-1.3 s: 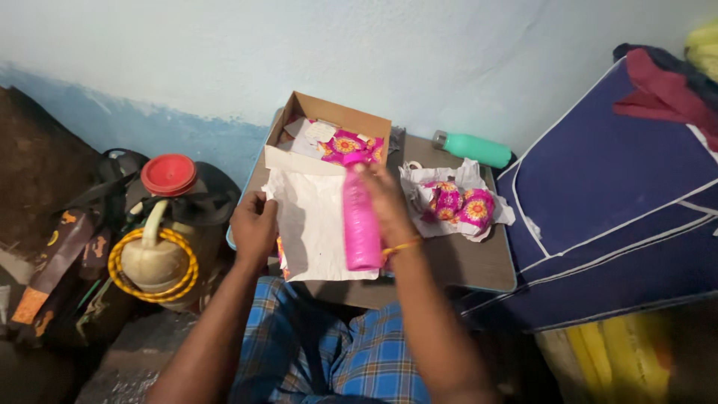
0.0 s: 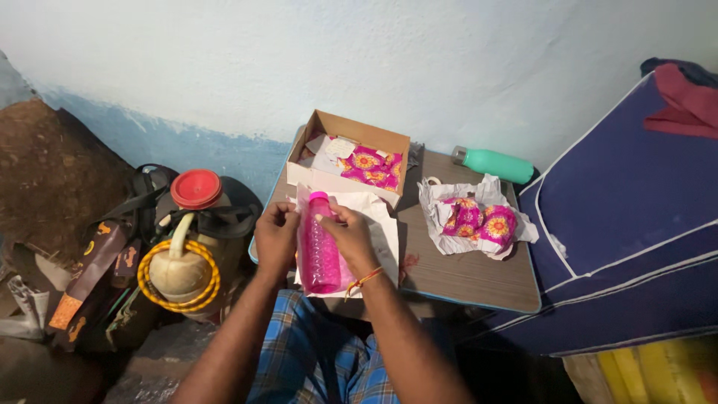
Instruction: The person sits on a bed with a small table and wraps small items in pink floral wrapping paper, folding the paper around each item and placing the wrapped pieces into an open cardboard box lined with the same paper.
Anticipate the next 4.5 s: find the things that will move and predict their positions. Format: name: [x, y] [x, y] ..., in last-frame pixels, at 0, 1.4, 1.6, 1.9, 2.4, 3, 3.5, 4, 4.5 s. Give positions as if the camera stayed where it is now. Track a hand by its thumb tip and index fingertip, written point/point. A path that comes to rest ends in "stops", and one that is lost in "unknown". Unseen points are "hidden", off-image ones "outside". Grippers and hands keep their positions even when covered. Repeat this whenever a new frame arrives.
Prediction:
pink plastic bottle: [322, 247] [336, 254] hidden hidden hidden hidden hidden hidden hidden
left hand: [295, 212]/[297, 210] [338, 234]/[332, 212] [345, 237]/[334, 213] [339, 236]/[334, 213] [342, 237]/[337, 214] [345, 238]/[339, 214] [345, 234]/[339, 213] [340, 223]/[342, 214] [334, 216]/[336, 212]
right hand: [319, 218]/[325, 206] [337, 219]/[337, 211] [339, 217]/[337, 210] [347, 218]/[342, 218] [373, 239]/[387, 235] [359, 224]/[360, 224] [345, 222]/[347, 222] [341, 223]/[341, 223] [337, 224]/[331, 227]

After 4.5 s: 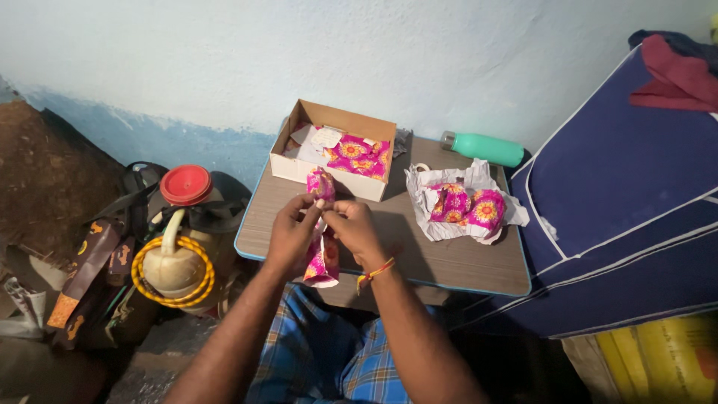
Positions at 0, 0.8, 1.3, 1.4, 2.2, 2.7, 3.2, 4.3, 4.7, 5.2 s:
pink floral wrapping paper sheet with white back: [322, 230] [321, 228] [325, 229] [325, 230] [345, 164] [350, 147] [338, 146] [333, 160] [342, 164] [342, 163]
left hand: [321, 205]/[324, 202] [308, 213]/[305, 203] [314, 216]/[306, 205] [313, 217]/[309, 206] [342, 179]/[344, 150] [359, 163]/[355, 140] [347, 156]/[336, 142] [343, 167]/[332, 152] [353, 172]/[336, 153] [352, 170]/[338, 152]
right hand: [326, 213]/[321, 217] [338, 210]/[326, 212] [328, 227]/[339, 218] [328, 227]/[337, 220] [354, 192]/[358, 152] [371, 184]/[385, 149] [364, 192]/[379, 165] [454, 191]/[465, 185] [477, 214]/[479, 209] [406, 247]/[404, 243]

